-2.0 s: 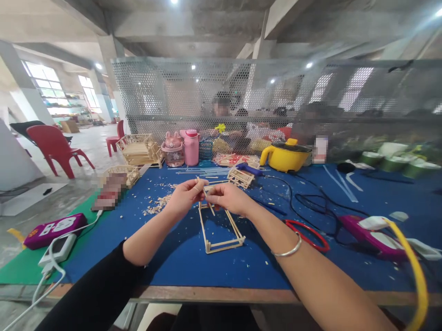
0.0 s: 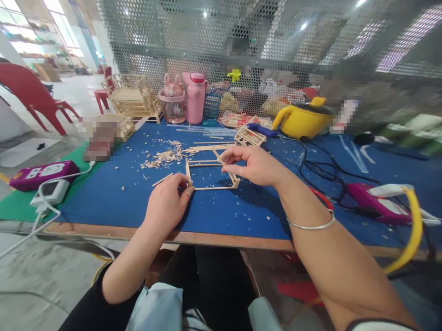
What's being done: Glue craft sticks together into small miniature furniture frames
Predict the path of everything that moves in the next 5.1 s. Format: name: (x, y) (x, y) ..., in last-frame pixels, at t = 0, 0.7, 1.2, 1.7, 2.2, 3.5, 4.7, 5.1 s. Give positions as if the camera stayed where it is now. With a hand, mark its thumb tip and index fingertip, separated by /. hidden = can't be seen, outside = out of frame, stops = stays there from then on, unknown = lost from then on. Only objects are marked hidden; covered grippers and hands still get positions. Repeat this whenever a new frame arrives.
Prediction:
thin wooden craft stick: (224, 165) (204, 179) (209, 183) (216, 185) (216, 184) (207, 183) (208, 181) (216, 182)
left hand: (192, 187)/(190, 185) (189, 186)/(189, 181) (196, 185)/(197, 182) (196, 186)/(197, 187) (196, 184)/(196, 187) (194, 185)/(197, 175) (197, 180)/(198, 180) (198, 179)/(198, 182)
right hand: (224, 169)/(219, 163) (220, 183)/(209, 182) (222, 186)/(212, 186) (230, 171)/(221, 172) (236, 191)/(238, 189) (214, 181)/(216, 183) (214, 181)/(215, 185) (241, 180)/(234, 170)

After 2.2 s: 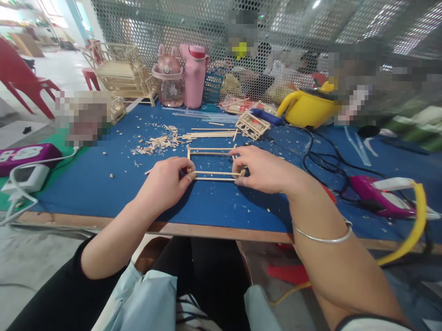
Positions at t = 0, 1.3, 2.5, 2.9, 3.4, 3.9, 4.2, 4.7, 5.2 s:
thin wooden craft stick: (215, 173) (206, 172) (206, 169) (215, 171) stops
left hand: (193, 173)/(194, 175) (191, 174)/(195, 163) (195, 168)/(195, 169) (195, 168)/(196, 170) (194, 168)/(194, 170) (192, 173)/(194, 165) (191, 171)/(193, 172) stops
right hand: (237, 181)/(239, 179) (213, 170)/(215, 172) (214, 169)/(214, 175) (243, 169)/(236, 159) (232, 177)/(230, 178) (232, 176)/(231, 178) (232, 176)/(232, 178) (234, 179)/(233, 179) (234, 176)/(233, 174)

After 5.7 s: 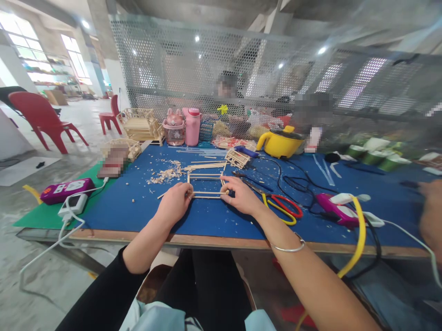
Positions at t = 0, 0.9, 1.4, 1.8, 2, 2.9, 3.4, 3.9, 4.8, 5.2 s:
rectangular craft stick frame: (206, 186) (213, 174) (223, 161) (220, 162) (220, 163) (209, 166) (207, 167) (208, 169) (210, 177) (217, 182)
thin wooden craft stick: (207, 193) (209, 177) (221, 158) (217, 159) (215, 160) hidden hidden hidden hidden hidden
left hand: (191, 193)/(193, 195) (221, 197)/(215, 199) (224, 178)/(220, 182) (219, 177)/(217, 179) (219, 180)/(217, 182) (202, 142)/(202, 148) (201, 144)/(201, 149) (202, 146)/(206, 146) (234, 164)/(233, 174) (236, 156)/(237, 162)
right hand: (223, 195)/(222, 196) (210, 185)/(211, 183) (215, 168)/(215, 167) (213, 173)/(214, 182) (213, 174)/(213, 182) (207, 182)/(210, 189) (205, 183)/(208, 189) (204, 185)/(206, 190) (236, 172)/(236, 177) (235, 163)/(235, 158)

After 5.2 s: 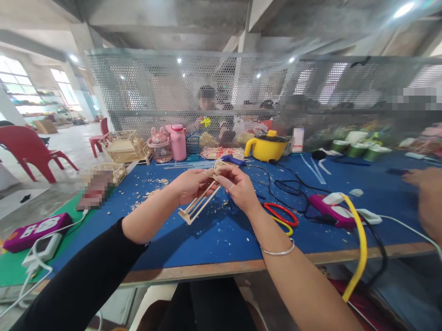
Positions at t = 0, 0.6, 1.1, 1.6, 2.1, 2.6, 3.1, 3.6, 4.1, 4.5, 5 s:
rectangular craft stick frame: (200, 200) (202, 202) (204, 204) (204, 203) (199, 196) (200, 190) (200, 190) (199, 190) (199, 190) (198, 191) (203, 185)
thin wooden craft stick: hidden hidden hidden hidden hidden (192, 199) (191, 196) (199, 188) (208, 155) (180, 166) (217, 149)
left hand: (216, 170)/(218, 176) (216, 185)/(215, 171) (213, 187)/(213, 172) (209, 174)/(209, 173) (199, 175)/(197, 171) (197, 192)/(196, 185) (197, 190)/(193, 178) (191, 195)/(195, 186) (173, 183)/(161, 163) (191, 193)/(191, 193) (179, 178)/(174, 174)
right hand: (216, 178)/(216, 171) (216, 176)/(219, 172) (215, 177)/(217, 175) (215, 175)/(218, 167) (198, 198)/(197, 194) (195, 212)/(197, 213) (194, 205)/(197, 206) (206, 192)/(204, 183) (220, 170)/(216, 177) (193, 169)/(197, 178) (218, 162)/(220, 172)

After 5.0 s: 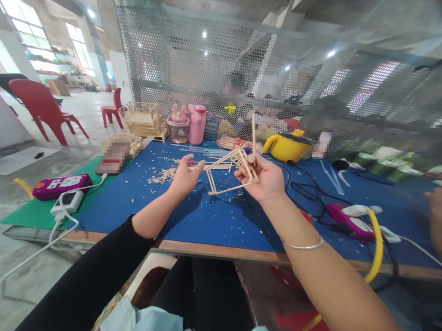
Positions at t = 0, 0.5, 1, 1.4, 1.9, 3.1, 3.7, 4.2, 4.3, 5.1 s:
rectangular craft stick frame: (229, 173) (223, 185) (215, 201) (214, 201) (207, 197) stops
thin wooden craft stick: (253, 138) (247, 182) (240, 181) (245, 186) (207, 198) (208, 202) (208, 201) (208, 198) (207, 198) (207, 202)
left hand: (203, 162)/(196, 157) (202, 198)/(198, 187) (192, 198)/(189, 197) (193, 198)/(189, 187) (192, 198)/(190, 190) (193, 199)/(189, 200) stops
right hand: (252, 152)/(252, 162) (247, 178)/(252, 184) (248, 191)/(243, 194) (256, 199)/(249, 195) (227, 202)/(225, 206) (227, 208)/(223, 201) (230, 205)/(225, 204) (229, 200)/(223, 200) (228, 199)/(223, 200) (224, 208)/(223, 206)

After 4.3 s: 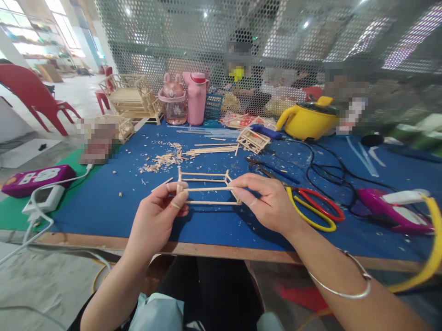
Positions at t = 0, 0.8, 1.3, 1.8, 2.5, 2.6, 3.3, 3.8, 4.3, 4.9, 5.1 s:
thin wooden craft stick: (208, 189) (209, 195) (209, 194) (210, 195) (210, 193) (209, 191) (210, 197) (209, 197) (214, 186) (217, 189) (217, 190)
left hand: (190, 192)/(187, 188) (190, 193)/(186, 190) (189, 190)/(188, 188) (193, 196)/(190, 189) (190, 191)/(188, 189) (191, 191)/(187, 190) (192, 194)/(190, 193) (192, 195)/(191, 191) (197, 188)/(192, 185) (203, 195)/(197, 187) (204, 195)/(199, 189)
right hand: (236, 190)/(229, 191) (230, 201)/(229, 198) (235, 197)/(230, 201) (237, 195)/(232, 200) (232, 205)/(228, 194) (232, 207)/(228, 191) (233, 202)/(233, 206) (233, 202)/(232, 206) (243, 186)/(236, 181) (242, 191)/(241, 192) (241, 192)/(241, 193)

